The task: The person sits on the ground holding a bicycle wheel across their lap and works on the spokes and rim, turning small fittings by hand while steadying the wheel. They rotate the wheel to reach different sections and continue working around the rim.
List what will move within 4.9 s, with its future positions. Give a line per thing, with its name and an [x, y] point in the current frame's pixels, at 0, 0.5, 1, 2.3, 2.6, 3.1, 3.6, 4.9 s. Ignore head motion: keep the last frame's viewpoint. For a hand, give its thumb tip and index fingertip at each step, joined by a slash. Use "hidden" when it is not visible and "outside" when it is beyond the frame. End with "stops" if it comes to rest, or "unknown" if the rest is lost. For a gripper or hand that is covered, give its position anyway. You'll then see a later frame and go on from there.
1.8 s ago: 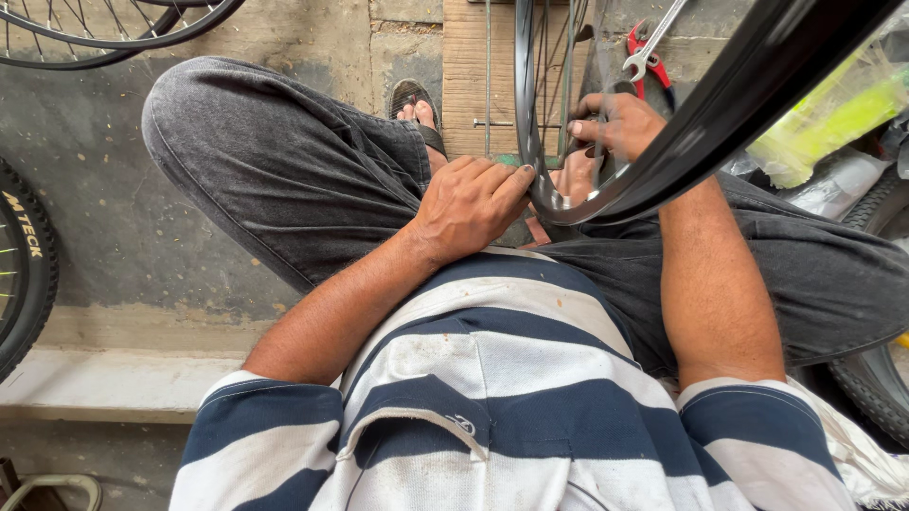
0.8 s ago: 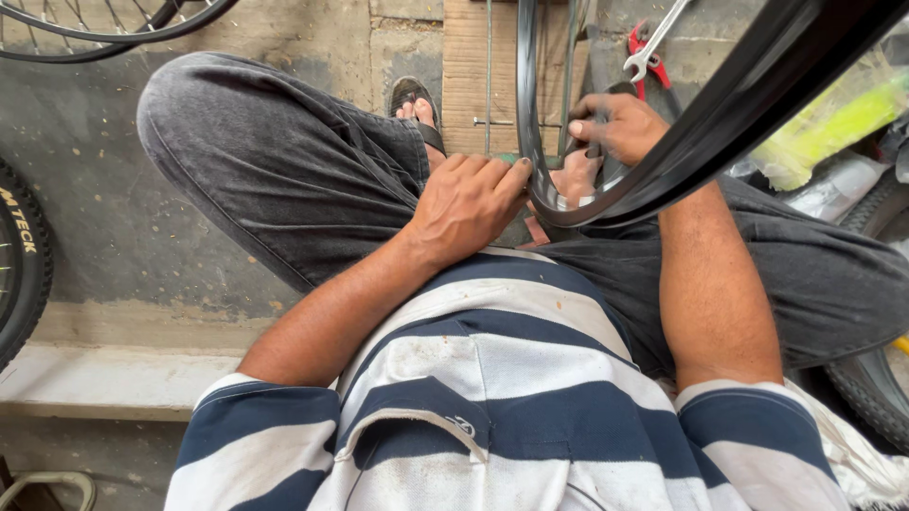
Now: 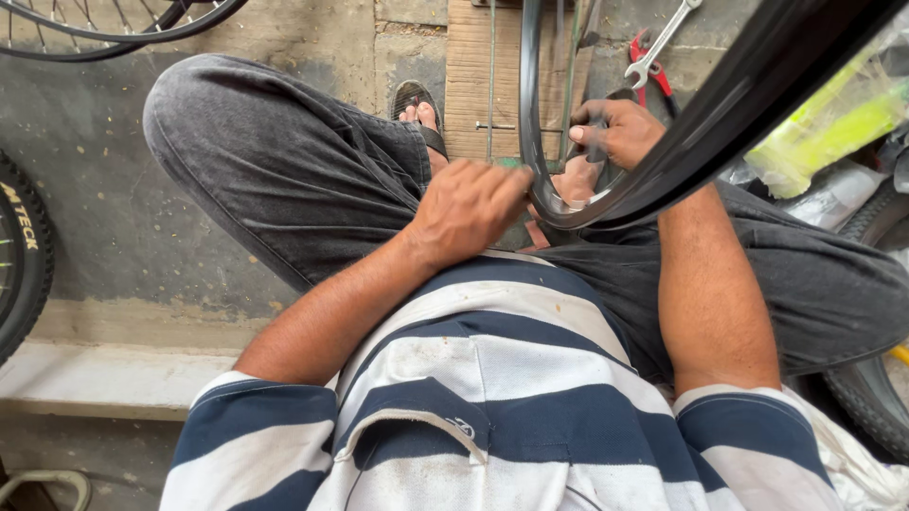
black spoked bicycle wheel: [677, 85] [676, 88] [675, 85] [702, 66] [703, 63] [691, 72] [697, 63] [699, 62]
small round metal spoke key: [594, 132] [592, 131] [589, 129] [551, 137] [555, 134] [559, 164] [549, 150] [546, 122]
left hand: [524, 204]/[525, 172] [532, 215]/[533, 181] [519, 129]/[526, 104] [583, 97]/[569, 41] [582, 96]/[570, 45] [585, 110]/[569, 78] [566, 59]/[563, 43] [589, 83]/outside
right hand: [571, 132]/[571, 123] [573, 131]/[569, 130] [570, 126]/[567, 131] [569, 140]/[556, 121] [546, 142]/[548, 122] [568, 167]/[557, 131] [547, 161]/[546, 129] [533, 125]/[539, 111]

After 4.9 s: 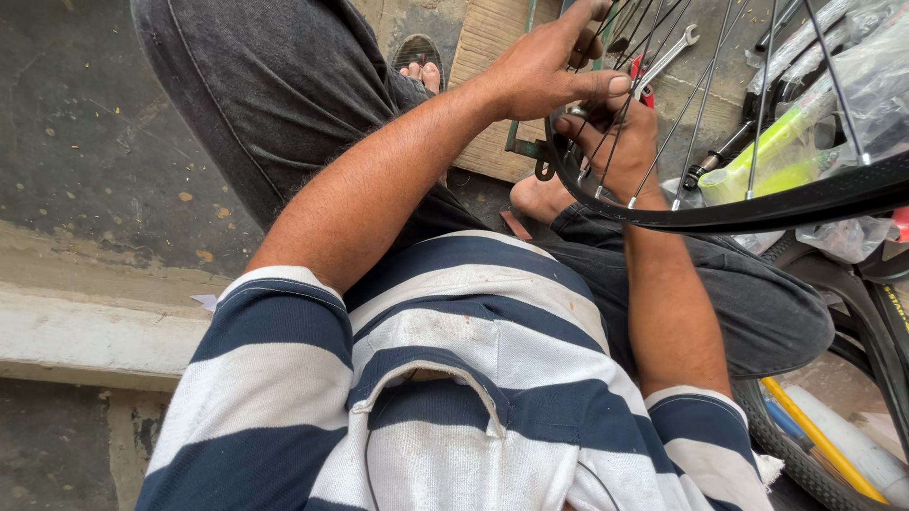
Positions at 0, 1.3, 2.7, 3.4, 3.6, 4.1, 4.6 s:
black spoked bicycle wheel: [736, 97] [738, 100] [752, 116] [699, 123] [715, 122] [719, 92] [722, 98]
small round metal spoke key: [575, 116] [606, 119] [619, 79] [630, 78] [622, 75] [577, 118] [578, 123]
left hand: [635, 90]/outside [629, 87]/[622, 27] [626, 229]/[647, 187] [555, 194]/[569, 163] [575, 218]/[577, 183] [632, 62]/outside [630, 75]/[621, 20]
right hand: [562, 117]/[571, 104] [608, 106]/[608, 84] [605, 85]/[616, 62] [609, 77]/[625, 55] [606, 81]/[621, 60] [585, 130]/[593, 96] [579, 131]/[581, 102]

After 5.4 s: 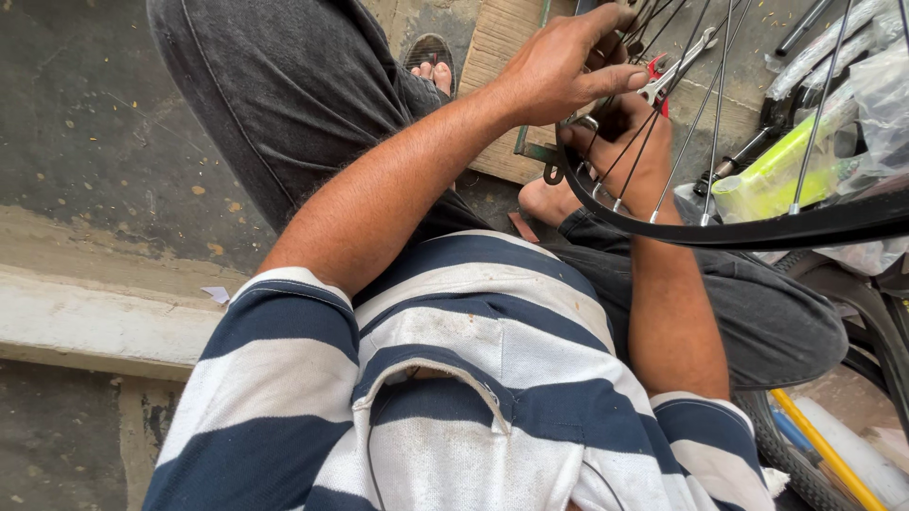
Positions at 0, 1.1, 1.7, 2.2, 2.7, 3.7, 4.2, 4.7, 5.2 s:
black spoked bicycle wheel: [739, 104] [740, 109] [751, 108] [741, 114] [736, 118] [722, 131] [696, 129] [743, 134] [688, 129]
small round metal spoke key: [582, 119] [584, 136] [599, 168] [586, 126] [613, 183] [573, 111] [567, 98] [628, 87] [637, 85]
left hand: [644, 82]/[635, 24] [651, 89]/[630, 11] [667, 97]/[634, 1] [649, 91]/[613, 36] [677, 100]/[628, 78] [612, 64]/outside [621, 53]/outside [623, 234]/[635, 201] [545, 185]/[558, 160]
right hand: [573, 122]/[593, 114] [597, 151]/[586, 115] [597, 173]/[605, 134] [560, 127]/[593, 126] [614, 196]/[598, 159] [569, 122]/[576, 99] [555, 104]/[576, 91] [633, 89]/[640, 66] [639, 88]/[645, 65]

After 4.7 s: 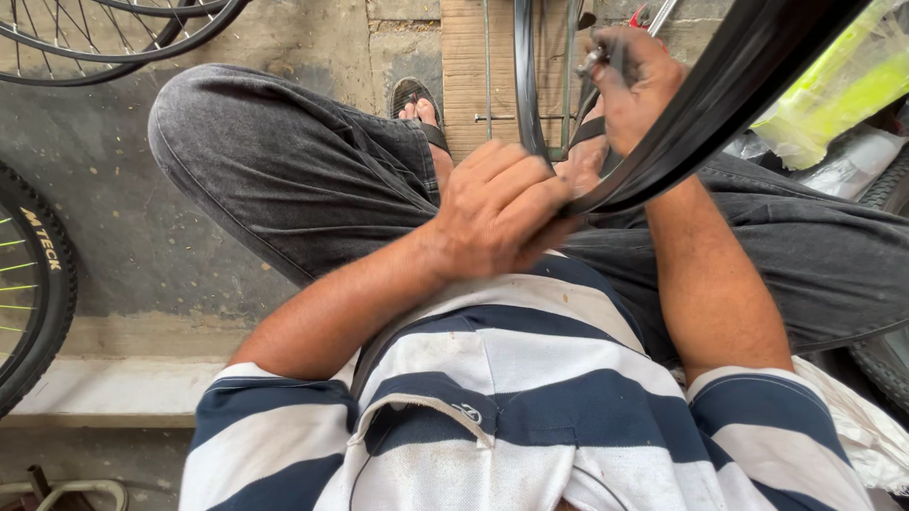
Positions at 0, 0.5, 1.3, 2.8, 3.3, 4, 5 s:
black spoked bicycle wheel: [665, 82] [657, 83] [692, 43] [707, 42] stops
small round metal spoke key: [592, 60] [606, 53] [557, 107] [587, 96] [571, 116] [567, 120] [562, 122]
left hand: [582, 219]/[573, 184] [529, 185]/[532, 158] [571, 57]/[552, 8] [572, 35]/[570, 21] [600, 67]/outside [600, 78]/outside [594, 48]/outside
right hand: [600, 60]/[597, 36] [611, 55]/[606, 31] [552, 101]/[552, 85] [585, 91]/[584, 66] [569, 124]/[555, 104] [560, 132]/[577, 112] [576, 128]/[559, 100]

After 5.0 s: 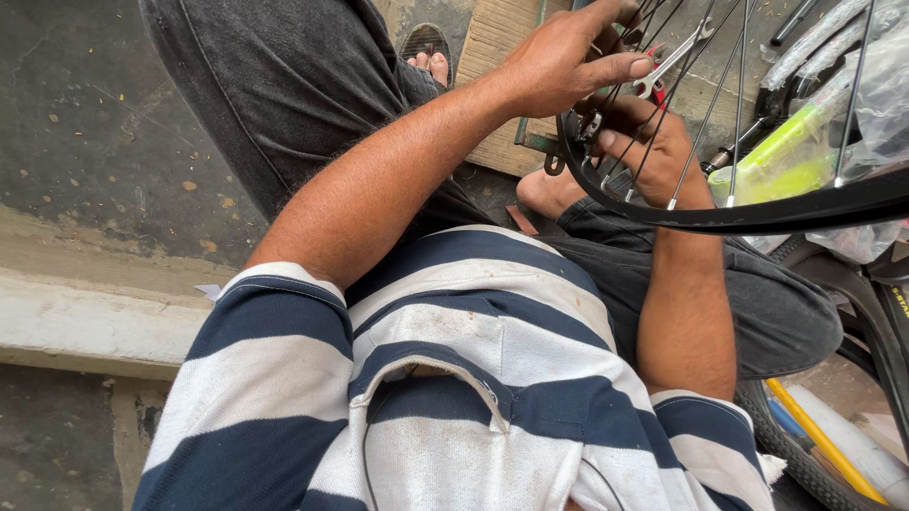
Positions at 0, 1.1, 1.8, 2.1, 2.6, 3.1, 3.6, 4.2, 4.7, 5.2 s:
black spoked bicycle wheel: [739, 97] [749, 94] [741, 95] [742, 97] [745, 98] [745, 107] [740, 94] [748, 98] [744, 74] [790, 68]
small round metal spoke key: [588, 128] [585, 106] [587, 119] [587, 120] [592, 128] [609, 170] [580, 125] [580, 106] [587, 95] [610, 87]
left hand: [647, 68]/[639, 12] [637, 71]/[626, 18] [643, 74]/outside [644, 72]/outside [641, 84]/[621, 2] [667, 87]/[648, 24] [632, 77]/[618, 1] [634, 48]/outside [582, 112]/[575, 70] [663, 86]/[654, 69]
right hand: [599, 138]/[592, 105] [554, 116]/[582, 105] [589, 124]/[595, 102] [584, 119]/[585, 108] [573, 126]/[597, 109] [634, 184]/[605, 141] [579, 133]/[575, 110] [578, 114]/[579, 88] [584, 118]/[591, 63] [575, 88]/[586, 60]

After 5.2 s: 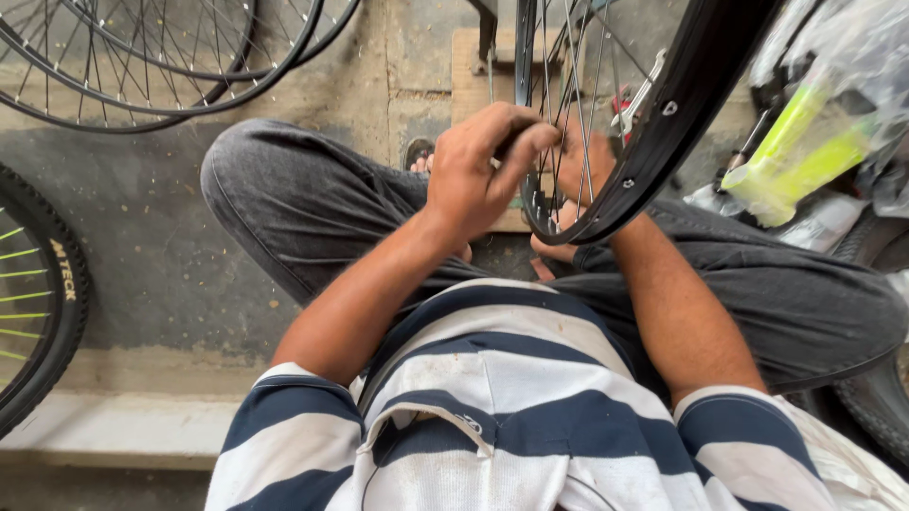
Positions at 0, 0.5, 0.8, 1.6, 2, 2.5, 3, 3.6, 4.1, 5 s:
black spoked bicycle wheel: [639, 92] [643, 121] [647, 127] [647, 131] [643, 125] [659, 102] [664, 110] [664, 116] [667, 110] [678, 108]
small round metal spoke key: [565, 140] [584, 127] [585, 127] [580, 128] [560, 152] [547, 155] [546, 163] [551, 199] [544, 171] [551, 170]
left hand: [545, 137]/[538, 126] [534, 233]/[526, 211] [530, 230]/[531, 206] [541, 252]/[537, 223] [527, 213]/[528, 188] [561, 110]/[538, 53] [565, 117]/[543, 65] [576, 136]/[558, 70] [555, 100]/[553, 79] [552, 186]/[560, 163]
right hand: [537, 149]/[540, 125] [590, 132]/[591, 115] [592, 131]/[593, 113] [585, 131]/[588, 113] [564, 153]/[561, 132] [540, 146]/[537, 123] [542, 163]/[546, 148] [565, 207]/[550, 174] [552, 169]/[540, 151] [571, 171]/[574, 151]

